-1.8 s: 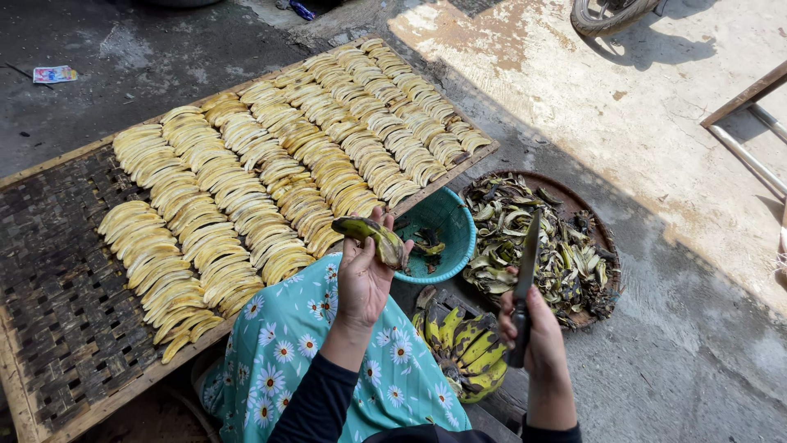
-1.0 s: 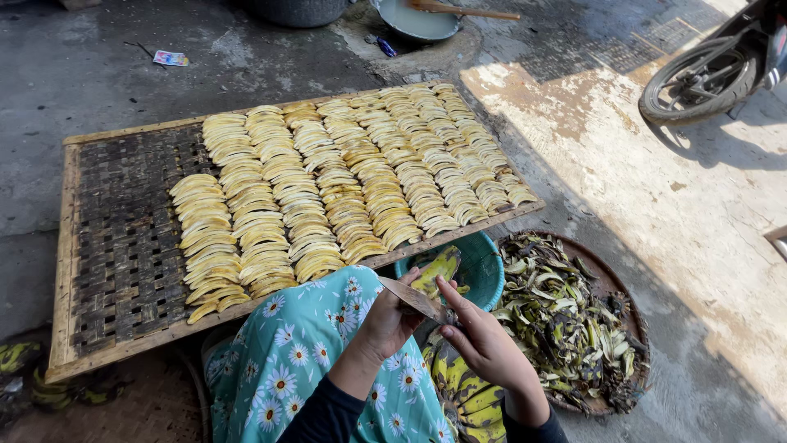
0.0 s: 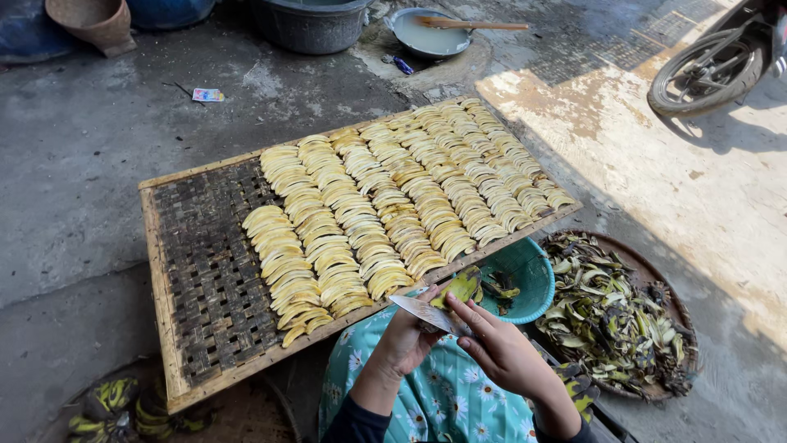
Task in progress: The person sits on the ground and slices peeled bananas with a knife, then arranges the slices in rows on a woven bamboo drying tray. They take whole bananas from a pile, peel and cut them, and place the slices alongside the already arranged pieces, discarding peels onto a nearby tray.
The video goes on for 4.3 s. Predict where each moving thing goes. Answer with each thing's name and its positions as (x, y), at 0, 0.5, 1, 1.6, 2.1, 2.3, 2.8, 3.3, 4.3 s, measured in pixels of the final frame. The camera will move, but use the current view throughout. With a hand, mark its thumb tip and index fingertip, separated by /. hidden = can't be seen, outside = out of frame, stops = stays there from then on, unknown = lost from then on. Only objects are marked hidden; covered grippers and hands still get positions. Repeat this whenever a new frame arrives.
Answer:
black-handled knife: (433, 316) (466, 321) (512, 313) (643, 286) (587, 288) (518, 278) (572, 286) (600, 295) (583, 320)
banana: (456, 290) (481, 298) (518, 304) (511, 308) (491, 295) (500, 305) (486, 300) (487, 297) (498, 274)
left hand: (429, 291)/(450, 286) (460, 290)/(484, 297) (498, 295)/(512, 303) (502, 301)/(524, 297) (482, 285)/(502, 304) (490, 290)/(507, 311) (491, 309)/(484, 319) (495, 309)/(487, 316) (495, 271)/(502, 256)
right hand: (462, 341)/(452, 294) (487, 348)/(489, 302) (533, 344)/(525, 306) (643, 292)/(653, 274) (580, 303)/(587, 287) (505, 308)/(537, 278) (540, 312)/(576, 279) (595, 313)/(594, 286) (555, 320)/(587, 295)

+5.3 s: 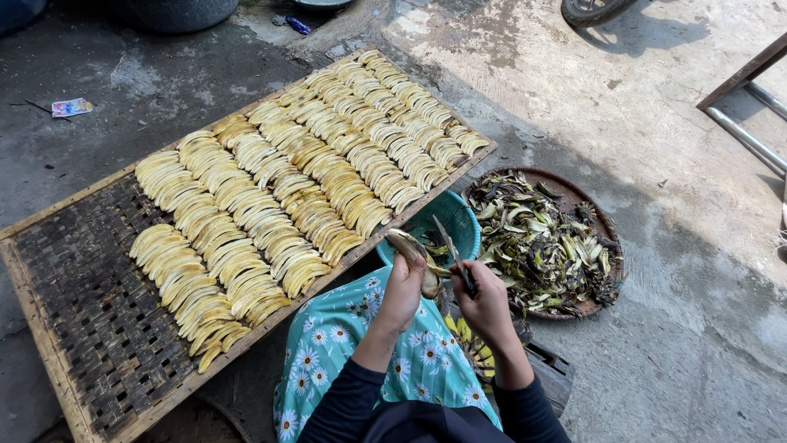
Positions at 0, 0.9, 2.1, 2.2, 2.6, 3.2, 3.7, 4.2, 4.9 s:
black-handled knife: (454, 255) (472, 254) (485, 247) (456, 247) (420, 293) (408, 294) (401, 283) (370, 261) (521, 265)
banana: (414, 258) (428, 262) (433, 260) (411, 269) (393, 261) (393, 267) (394, 283) (383, 289) (259, 288)
left hand: (420, 255)/(425, 248) (429, 250)/(438, 258) (406, 250)/(407, 240) (388, 240)/(392, 227) (369, 223)/(379, 215) (362, 229)/(377, 226) (365, 243)/(381, 241) (363, 255)/(373, 248) (246, 271)/(213, 265)
right hand: (454, 276)/(455, 268) (458, 286)/(461, 276) (455, 267)/(455, 250) (440, 278)/(440, 250) (435, 309)/(418, 274) (420, 309)/(412, 271) (407, 302)/(399, 264) (383, 295)/(377, 254) (517, 284)/(538, 269)

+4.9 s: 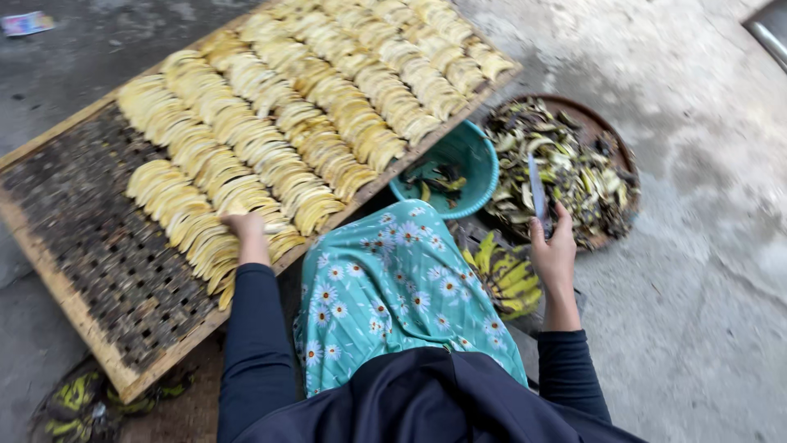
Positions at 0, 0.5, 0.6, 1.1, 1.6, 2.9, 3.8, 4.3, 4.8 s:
black-handled knife: (540, 201) (563, 285) (564, 281) (624, 296) (600, 284) (527, 244) (523, 216) (589, 167) (470, 220)
banana: (268, 228) (248, 234) stops
banana: hidden hidden hidden (454, 238) (453, 237) (495, 208) (483, 207) (458, 187) (462, 183)
left hand: (251, 210)/(216, 204) (267, 172)/(236, 159) (332, 146)/(321, 129) (465, 251)/(438, 217) (462, 265)/(443, 225) (497, 220)/(493, 195) (481, 208)/(475, 186) (444, 176)/(465, 178) (453, 177)/(469, 178)
right hand: (534, 219)/(557, 204) (536, 292)/(548, 292) (539, 279)/(550, 281) (588, 299)/(598, 298) (573, 284)/(582, 282) (532, 255)/(542, 221) (541, 220)/(515, 238) (580, 164)/(586, 154) (496, 238)/(481, 198)

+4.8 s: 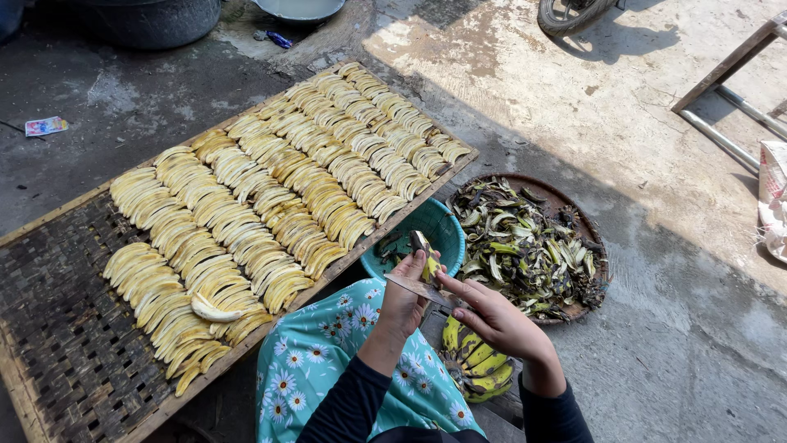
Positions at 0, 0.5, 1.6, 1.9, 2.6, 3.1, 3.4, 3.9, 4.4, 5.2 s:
black-handled knife: (428, 293) (490, 244) (453, 257) (540, 203) (478, 249) (461, 253) (465, 263) (455, 256) (554, 232) (436, 240)
banana: (425, 257) (438, 284) (434, 288) (436, 281) (422, 260) (415, 267) (424, 269) (429, 264) (388, 246) (407, 251)
left hand: (417, 251)/(433, 252) (431, 267)/(454, 264) (428, 268)/(447, 273) (435, 273)/(449, 269) (416, 255)/(390, 245) (422, 262)/(405, 240) (445, 272)/(418, 246) (438, 271)/(430, 250) (372, 239)/(366, 229) (401, 245)/(388, 235)
right hand: (454, 310)/(438, 272) (507, 267)/(493, 240) (481, 280)/(468, 251) (542, 219)/(563, 193) (442, 271)/(449, 257) (448, 281)/(446, 272) (443, 277)/(448, 252) (440, 262)/(439, 258) (524, 238)/(522, 235) (436, 261)/(440, 256)

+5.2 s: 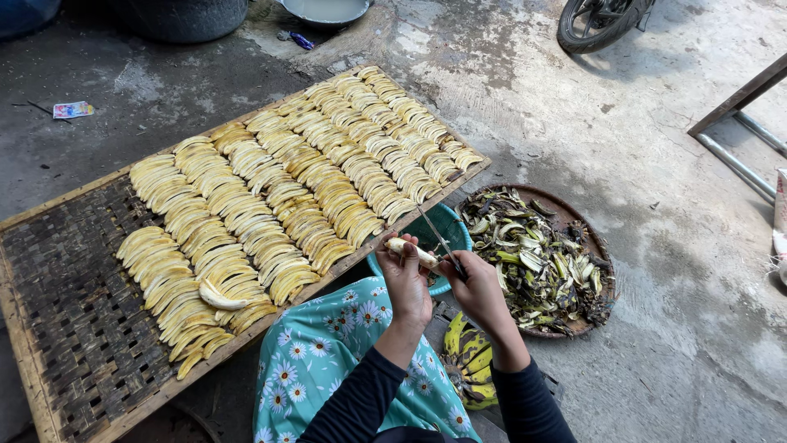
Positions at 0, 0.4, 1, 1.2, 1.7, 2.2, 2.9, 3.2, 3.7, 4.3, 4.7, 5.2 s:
black-handled knife: (444, 244) (475, 250) (457, 258) (455, 257) (464, 257) (558, 211) (490, 229) (551, 206) (435, 280) (413, 296) (402, 283) (386, 262)
banana: (414, 252) (419, 261) (428, 255) (424, 254) (423, 258) (442, 266) (447, 260) (429, 256) (415, 257) (405, 257) (398, 264) (390, 274)
left hand: (409, 246)/(397, 236) (403, 244)/(413, 230) (408, 244)/(415, 229) (409, 245)/(415, 230) (405, 242)/(415, 228) (430, 246)/(441, 241) (430, 245)/(439, 234) (397, 240)/(415, 225) (389, 226)/(402, 220) (384, 222)/(395, 214) (380, 227)/(391, 222) (377, 238)/(386, 233)
right hand: (443, 265)/(447, 260) (463, 254)/(465, 250) (448, 278)/(451, 269) (450, 275)/(454, 269) (451, 269)/(452, 269) (540, 227)/(558, 220) (472, 252)/(471, 252) (535, 223)/(555, 217) (451, 304)/(444, 270) (431, 316)/(422, 277) (427, 307)/(418, 269) (418, 293)/(407, 261)

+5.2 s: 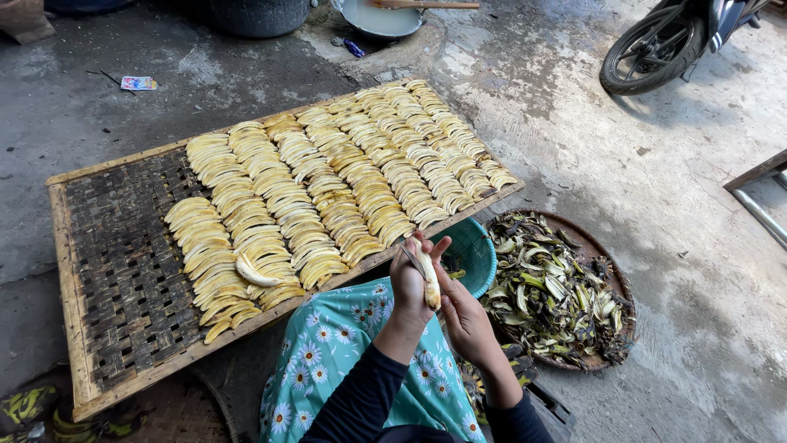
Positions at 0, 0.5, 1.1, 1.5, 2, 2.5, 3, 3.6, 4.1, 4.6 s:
black-handled knife: (416, 263) (379, 244) (519, 282) (571, 389) (594, 417) (527, 333) (498, 317) (530, 328) (578, 293) (510, 299)
banana: (425, 272) (391, 276) (261, 262) (261, 251) stops
banana: hidden hidden hidden (470, 349) (472, 339) (490, 316) (484, 313) (497, 301) (456, 270) (481, 283)
left hand: (409, 240)/(419, 237) (382, 248)/(399, 237) (265, 253)/(241, 251) (400, 225)/(386, 203) (477, 362)/(457, 334) (499, 321)/(494, 302) (493, 317)/(496, 304) (492, 297)/(493, 282) (456, 268)/(445, 253) (481, 282)/(482, 273)
right hand: (443, 298)/(436, 265) (414, 285)/(406, 251) (520, 306)/(537, 281) (564, 410)/(585, 399) (585, 436)/(604, 422) (524, 363)/(547, 339) (497, 336)/(515, 317) (542, 324)/(522, 334) (585, 293)/(591, 283) (494, 320)/(508, 295)

